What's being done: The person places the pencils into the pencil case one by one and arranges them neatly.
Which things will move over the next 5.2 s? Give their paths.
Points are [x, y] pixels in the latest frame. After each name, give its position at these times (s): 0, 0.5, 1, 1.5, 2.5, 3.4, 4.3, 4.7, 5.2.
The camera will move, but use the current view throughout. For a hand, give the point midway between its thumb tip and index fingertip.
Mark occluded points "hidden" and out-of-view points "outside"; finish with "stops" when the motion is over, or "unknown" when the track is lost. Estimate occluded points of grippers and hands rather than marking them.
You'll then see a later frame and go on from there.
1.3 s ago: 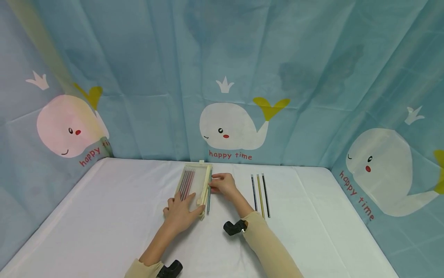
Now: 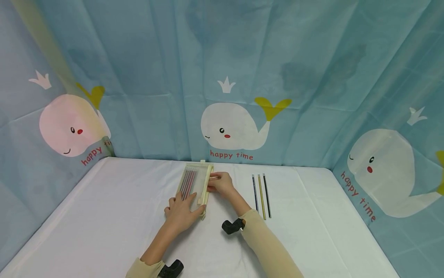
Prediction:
right hand: [202, 180] [211, 183] [220, 183] [229, 181] [247, 182] [245, 188] [244, 187] stops

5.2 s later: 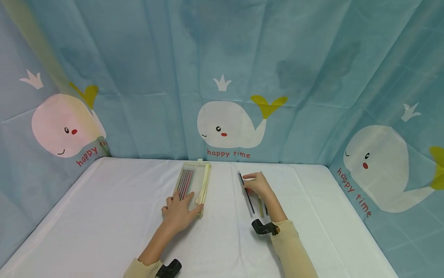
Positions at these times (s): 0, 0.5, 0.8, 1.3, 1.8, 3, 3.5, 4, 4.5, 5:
dark blue pencil: [246, 193] [243, 194] [242, 193] [239, 193] [234, 192] [222, 195] [217, 194] [212, 193] [208, 193] [205, 193]
right hand: [239, 183] [236, 184] [236, 184] [233, 182] [229, 181] [216, 183] [211, 183] [206, 183] [203, 182] [201, 179]

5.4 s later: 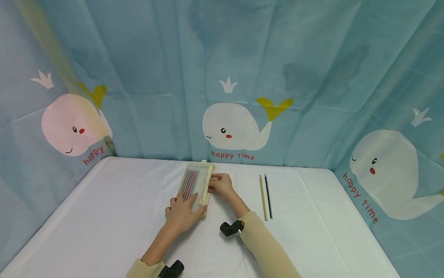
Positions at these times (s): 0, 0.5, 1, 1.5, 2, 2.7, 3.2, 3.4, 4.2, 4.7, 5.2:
right hand: [203, 180] [201, 181] [206, 182] [214, 184] [223, 183] [238, 178] [249, 176] [253, 177] [252, 184] [248, 189] [247, 191]

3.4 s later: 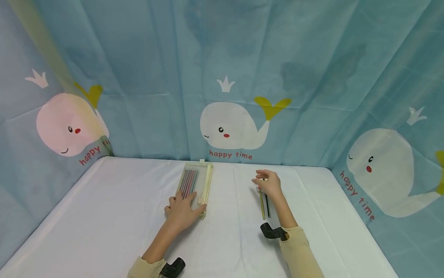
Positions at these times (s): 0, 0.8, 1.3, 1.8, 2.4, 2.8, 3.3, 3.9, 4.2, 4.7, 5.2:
yellow pencil: [262, 199] [257, 197] [254, 196] [254, 197] [255, 196] [255, 195] [253, 195] [249, 195] [247, 195] [242, 194] [238, 194]
right hand: [251, 177] [250, 183] [246, 189] [246, 190] [246, 189] [246, 189] [243, 188] [240, 186] [238, 185] [234, 183] [230, 184]

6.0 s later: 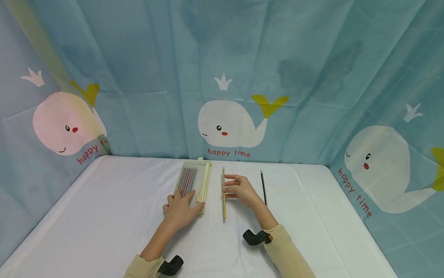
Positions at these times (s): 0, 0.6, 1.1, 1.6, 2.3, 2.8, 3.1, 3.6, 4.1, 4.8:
yellow pencil: [224, 194] [222, 194] [218, 195] [213, 194] [209, 192] [207, 192] [206, 192] hidden hidden hidden
right hand: [219, 183] [216, 185] [212, 185] [206, 185] [202, 182] [202, 179] [201, 179] [199, 178] [198, 179] [204, 179]

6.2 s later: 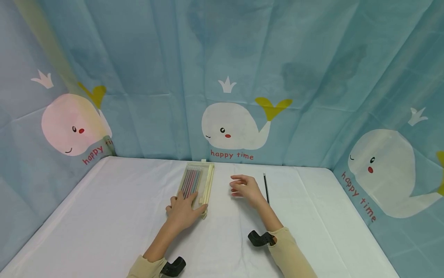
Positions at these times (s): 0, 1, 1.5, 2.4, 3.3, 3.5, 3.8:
right hand: [227, 182] [254, 172] [260, 175] [261, 185] stops

